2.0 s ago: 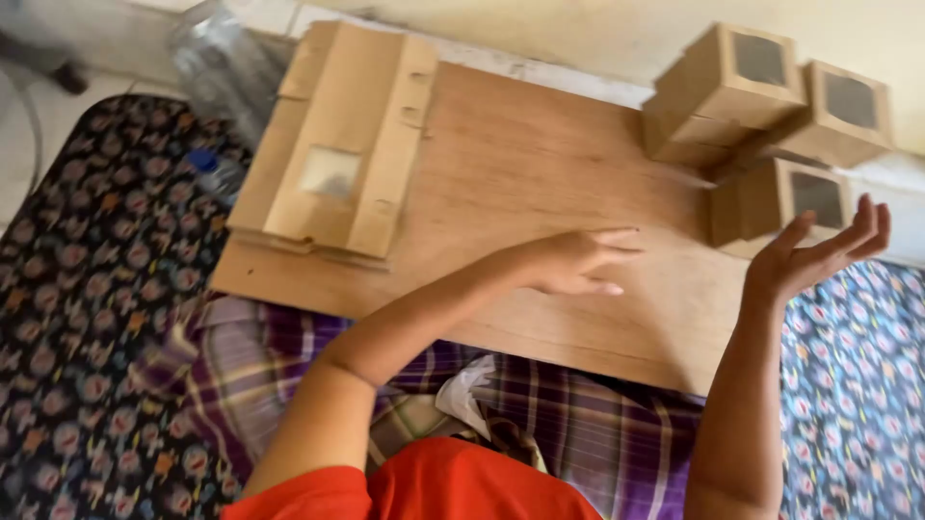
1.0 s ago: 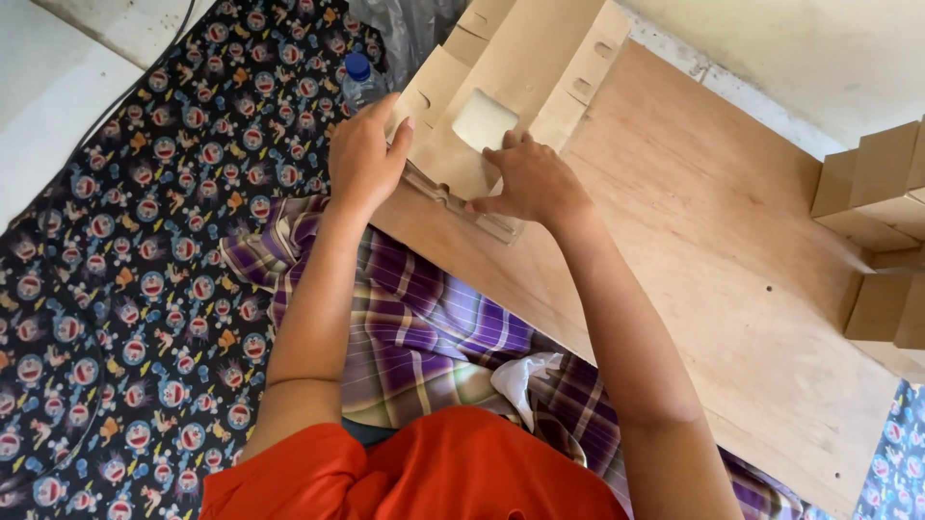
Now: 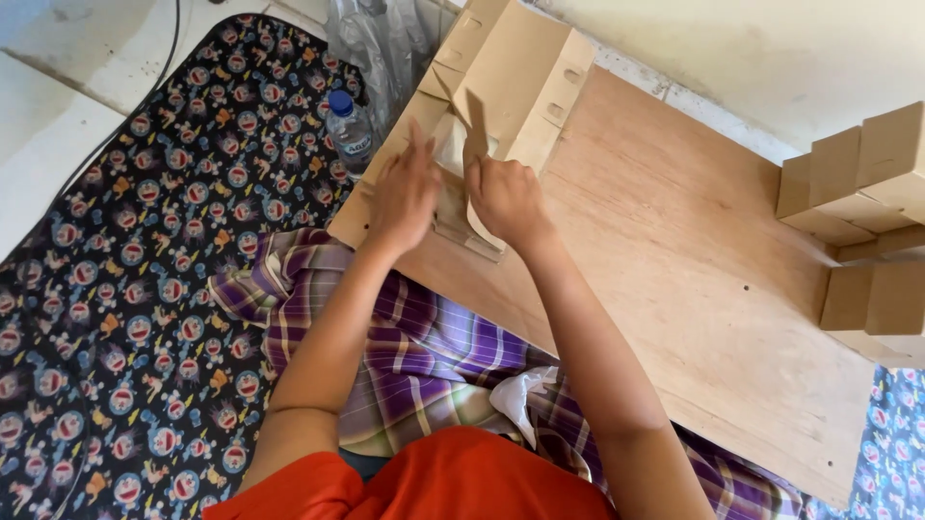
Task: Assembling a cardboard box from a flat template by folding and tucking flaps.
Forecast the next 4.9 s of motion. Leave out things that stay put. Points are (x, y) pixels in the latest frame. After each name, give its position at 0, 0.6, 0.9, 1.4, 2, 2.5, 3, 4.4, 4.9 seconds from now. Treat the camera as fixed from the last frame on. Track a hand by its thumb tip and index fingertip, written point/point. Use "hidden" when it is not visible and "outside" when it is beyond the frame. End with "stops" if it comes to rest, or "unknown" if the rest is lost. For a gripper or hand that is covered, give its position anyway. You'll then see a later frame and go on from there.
brown cardboard box template with window: (494, 101) (566, 72) (705, 37) (672, 107) (684, 151) (700, 161) (701, 160) (695, 159) (690, 161)
left hand: (434, 171)/(420, 123) (474, 198)/(468, 153) (477, 199)/(472, 152) (541, 202)/(534, 150) (636, 276)/(664, 218) (637, 261)/(646, 237) (637, 240)/(639, 217) (630, 214)/(641, 206) (619, 213)/(633, 201)
right hand: (467, 162)/(476, 176) (642, 82)/(675, 124) (798, 28)/(808, 91) (736, 183)/(741, 179) (672, 264)/(669, 255) (671, 195)/(690, 161) (650, 278)/(659, 203) (677, 235)/(680, 240) (666, 234)/(686, 232)

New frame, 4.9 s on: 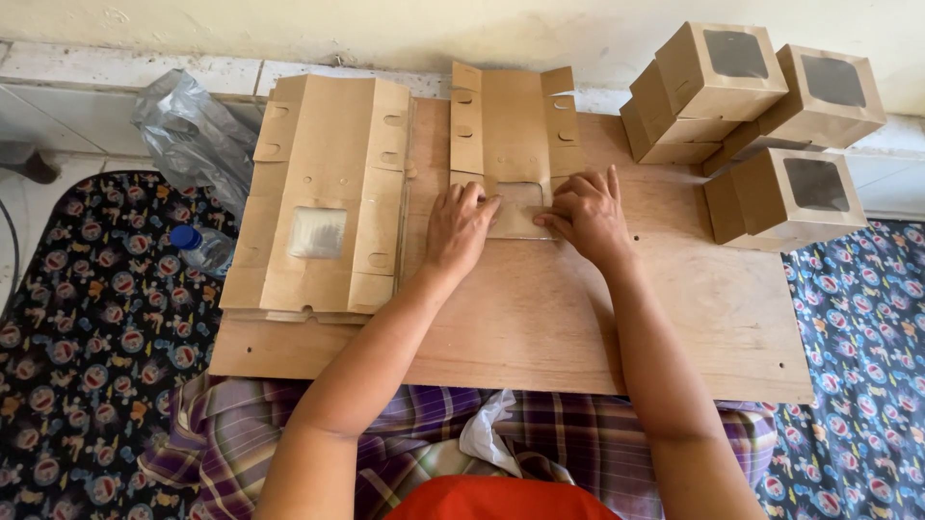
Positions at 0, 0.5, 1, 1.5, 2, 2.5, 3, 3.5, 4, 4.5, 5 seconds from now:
brown cardboard box template with window: (515, 156) (512, 152) (509, 152) (510, 153) (511, 151) (508, 152) (512, 153) (511, 159) (506, 177) (507, 180) (513, 173)
left hand: (490, 221)/(495, 205) (506, 228)/(497, 213) (501, 228)/(509, 199) (495, 233)/(506, 203) (485, 231)/(507, 207) (489, 232)/(502, 205) (519, 248)/(510, 206) (528, 245)/(516, 214) (515, 230)/(519, 214) (519, 232)/(524, 222) (433, 170)/(488, 179)
right hand: (538, 223)/(554, 213) (531, 226)/(511, 183) (506, 232)/(516, 177) (528, 236)/(534, 173) (558, 232)/(554, 169) (533, 232)/(548, 171) (515, 234)/(528, 184) (535, 260)/(522, 216) (564, 261)/(534, 240) (587, 260)/(544, 234) (566, 200)/(598, 230)

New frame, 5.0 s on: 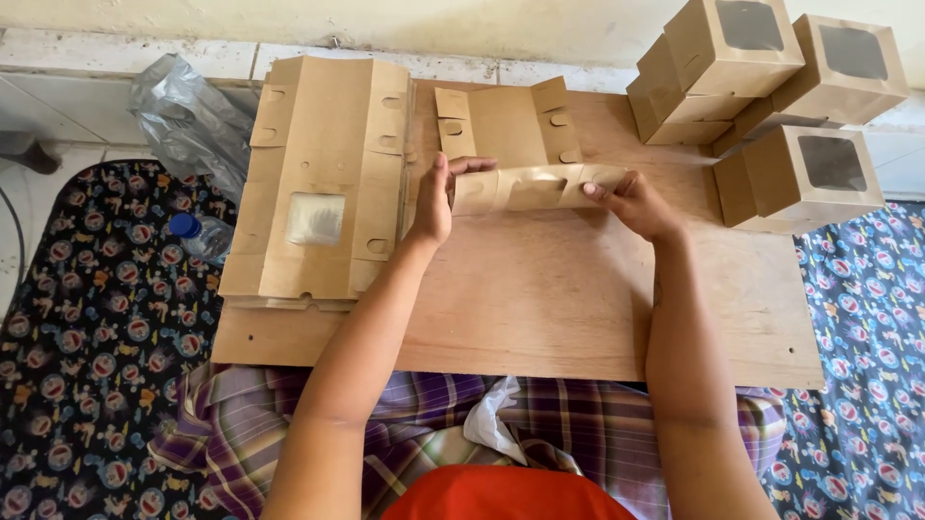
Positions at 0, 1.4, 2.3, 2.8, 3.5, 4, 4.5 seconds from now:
brown cardboard box template with window: (517, 156) (517, 154) (514, 152) (514, 152) (515, 151) (515, 155) (518, 198)
left hand: (435, 153)/(491, 162) (468, 186)/(454, 127) (496, 202)/(493, 167) (501, 206)/(495, 165) (494, 205)/(493, 167) (488, 201)/(490, 172) (507, 208)/(489, 193)
right hand: (572, 183)/(605, 214) (563, 169)/(595, 172) (499, 205)/(532, 166) (510, 206)/(534, 164) (543, 207)/(552, 155) (547, 203)/(554, 172) (544, 209)/(559, 196)

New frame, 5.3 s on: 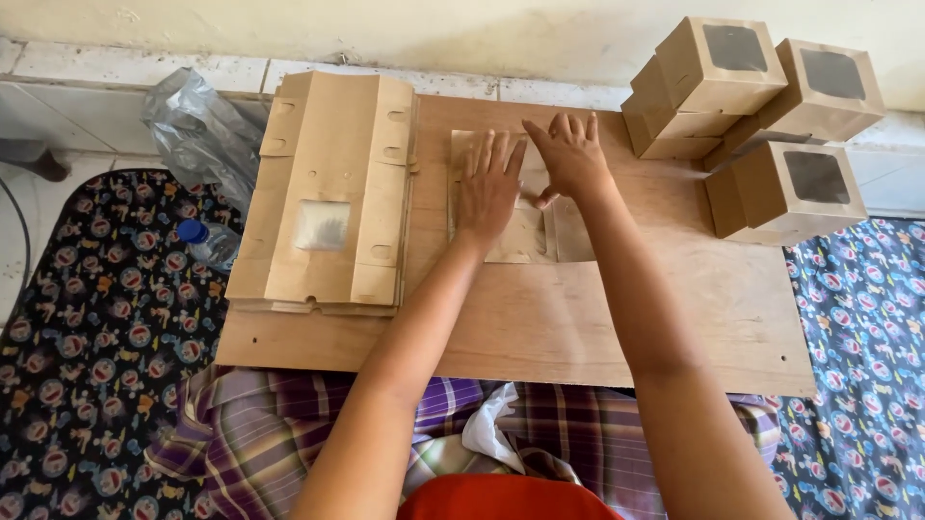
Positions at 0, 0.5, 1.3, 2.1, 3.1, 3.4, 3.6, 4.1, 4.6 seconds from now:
brown cardboard box template with window: (523, 196) (526, 205) (522, 203) (523, 208) (520, 210) (520, 210) (520, 211) (525, 206) (505, 189)
left hand: (518, 183)/(524, 140) (510, 183)/(519, 156) (509, 177)/(502, 163) (507, 201)/(510, 172) (501, 198)/(492, 187) (496, 194)/(484, 178) (495, 192)/(483, 176) (508, 184)/(499, 164) (550, 192)/(558, 162)
right hand: (539, 215)/(527, 126) (541, 210)/(546, 157) (530, 204)/(574, 158) (536, 198)/(536, 184) (525, 194)/(515, 171) (527, 193)/(524, 171) (529, 191)/(532, 171) (537, 192)/(548, 171) (559, 179)/(570, 181)

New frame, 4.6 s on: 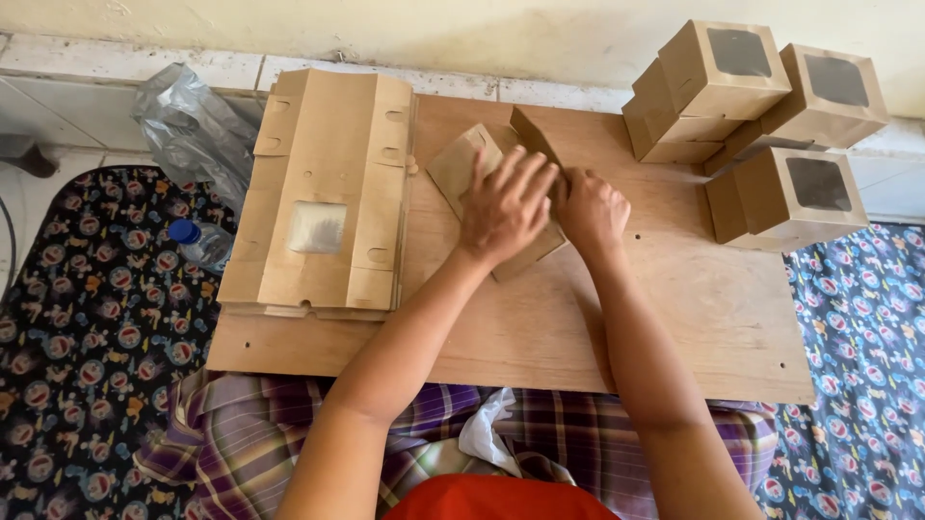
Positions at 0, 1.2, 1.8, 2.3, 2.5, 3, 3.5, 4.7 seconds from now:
brown cardboard box template with window: (500, 191) (479, 160) (473, 155) (476, 163) (475, 163) (477, 163) (477, 166) (480, 157)
left hand: (546, 194)/(554, 165) (456, 165)/(441, 141) (532, 226)/(527, 193) (549, 221)/(544, 188) (546, 223)/(553, 201) (554, 234)/(548, 200) (552, 234)/(546, 199) (496, 204)/(497, 194)
right hand: (555, 181)/(566, 183) (563, 193)/(573, 169) (569, 213)/(563, 189) (565, 183)/(588, 179) (565, 187)/(585, 166) (555, 194)/(574, 181) (574, 197)/(576, 181) (579, 203)/(561, 199)

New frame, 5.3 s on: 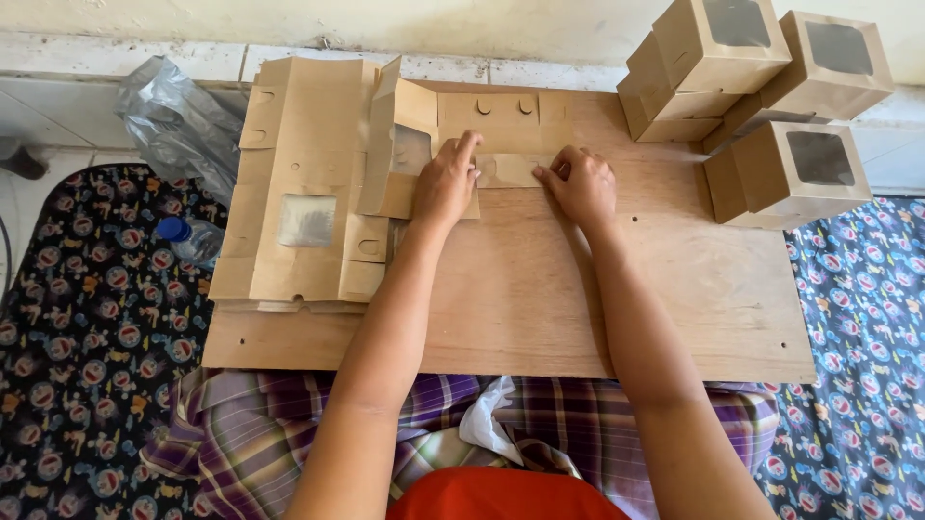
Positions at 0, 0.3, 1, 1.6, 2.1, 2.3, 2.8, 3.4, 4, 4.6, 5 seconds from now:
brown cardboard box template with window: (468, 147) (469, 146) (470, 146) (469, 144) (469, 188) (472, 195) (477, 192) (479, 193) (475, 197) (472, 188) (466, 176)
left hand: (472, 172)/(481, 143) (477, 176)/(485, 170) (492, 183)/(485, 172) (477, 179)/(484, 177) (495, 217)/(486, 211) (514, 209)/(498, 189) (513, 218)/(514, 131) (509, 214)/(521, 126) (515, 213)/(510, 181) (510, 201)/(508, 178) (506, 198)/(498, 166)
right hand: (537, 173)/(555, 173) (534, 169)/(532, 167) (520, 179)/(530, 165) (546, 177)/(534, 167) (533, 212)/(541, 202) (530, 225)/(538, 199) (521, 226)/(527, 128) (522, 220)/(536, 136) (523, 219)/(533, 185) (520, 220)/(525, 180) (512, 206)/(511, 158)

